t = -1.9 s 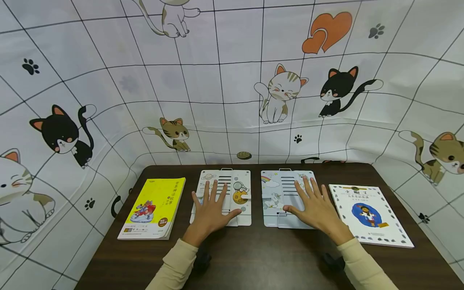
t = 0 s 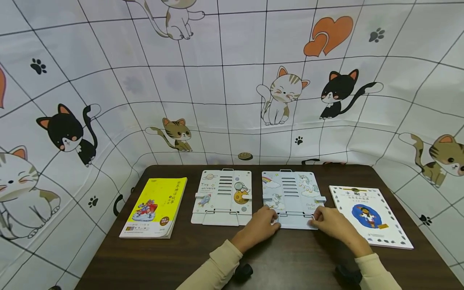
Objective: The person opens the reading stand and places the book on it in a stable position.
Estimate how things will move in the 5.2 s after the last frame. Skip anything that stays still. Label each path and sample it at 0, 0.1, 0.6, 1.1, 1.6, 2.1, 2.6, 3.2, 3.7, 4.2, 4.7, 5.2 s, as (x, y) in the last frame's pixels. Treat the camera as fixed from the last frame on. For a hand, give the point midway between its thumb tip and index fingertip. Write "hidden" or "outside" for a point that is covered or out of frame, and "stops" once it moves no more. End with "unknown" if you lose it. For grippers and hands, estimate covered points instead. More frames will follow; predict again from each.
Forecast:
left hand: (275, 221) (277, 222) (277, 224) (277, 224) (278, 224) (278, 222) (264, 187) (263, 186) (261, 190) (262, 185) (264, 183) (265, 180)
right hand: (308, 220) (308, 223) (310, 225) (310, 226) (310, 224) (311, 223) (309, 185) (313, 190) (314, 189) (315, 188) (317, 186) (319, 184)

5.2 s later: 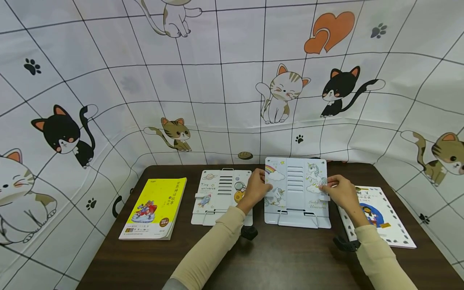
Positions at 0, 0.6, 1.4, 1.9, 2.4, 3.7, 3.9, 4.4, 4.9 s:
pale blue unicorn reading stand: (296, 191) (297, 188) (293, 189) (288, 192) (279, 192) stops
left hand: (266, 180) (266, 175) (265, 169) (264, 165) (266, 162) (269, 180) (271, 196) (277, 203) (276, 204)
right hand: (320, 184) (323, 187) (317, 195) (302, 199) (285, 207) (270, 215) (270, 215) (279, 204) (284, 159)

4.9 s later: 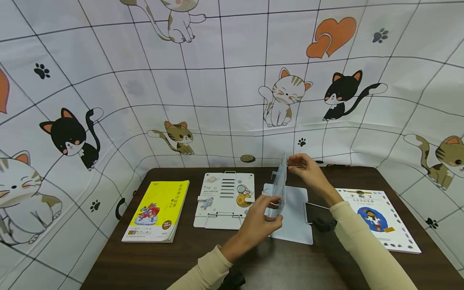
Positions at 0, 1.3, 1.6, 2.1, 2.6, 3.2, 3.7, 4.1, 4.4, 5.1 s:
pale blue unicorn reading stand: (283, 196) (291, 191) (291, 187) (294, 184) stops
left hand: (279, 207) (269, 193) (267, 183) (265, 170) stops
right hand: (286, 162) (305, 161) (314, 165) (322, 170) (324, 172) (294, 235) (296, 244) (297, 245) (298, 236) (298, 201)

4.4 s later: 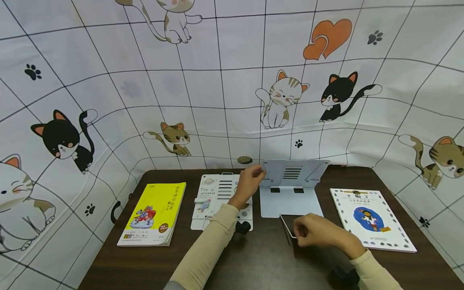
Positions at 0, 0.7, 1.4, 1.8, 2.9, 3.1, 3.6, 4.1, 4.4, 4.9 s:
pale blue unicorn reading stand: (291, 184) (290, 184) (291, 185) (291, 184) (293, 186) (293, 187) (293, 187) (294, 187) (295, 188) (298, 191)
left hand: (263, 170) (263, 172) (264, 173) (264, 173) (266, 179) (266, 179) (264, 177) (266, 180) (271, 187) (284, 200)
right hand: (296, 238) (295, 202) (298, 203) (297, 200) (302, 193) (314, 186) (331, 168) (330, 166) (329, 163) (321, 154)

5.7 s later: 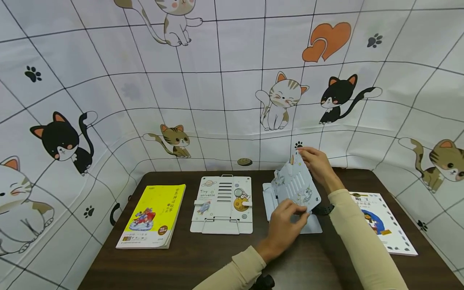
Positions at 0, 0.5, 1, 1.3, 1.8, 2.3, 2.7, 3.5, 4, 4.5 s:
left hand: (304, 210) (308, 210) (284, 179) (276, 167) (276, 166) (277, 167) (275, 168) (266, 172) (262, 176) (262, 176)
right hand: (295, 150) (289, 151) (310, 165) (317, 184) (310, 214) (305, 214) (307, 211) (321, 195) (319, 179) (319, 175)

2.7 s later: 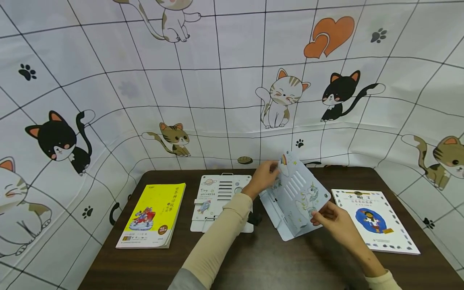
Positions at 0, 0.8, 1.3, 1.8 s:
pale blue unicorn reading stand: (296, 193) (296, 189) (293, 184) (293, 182)
left hand: (276, 166) (266, 171) (263, 174) (262, 175)
right hand: (308, 211) (323, 194) (321, 178) (320, 173)

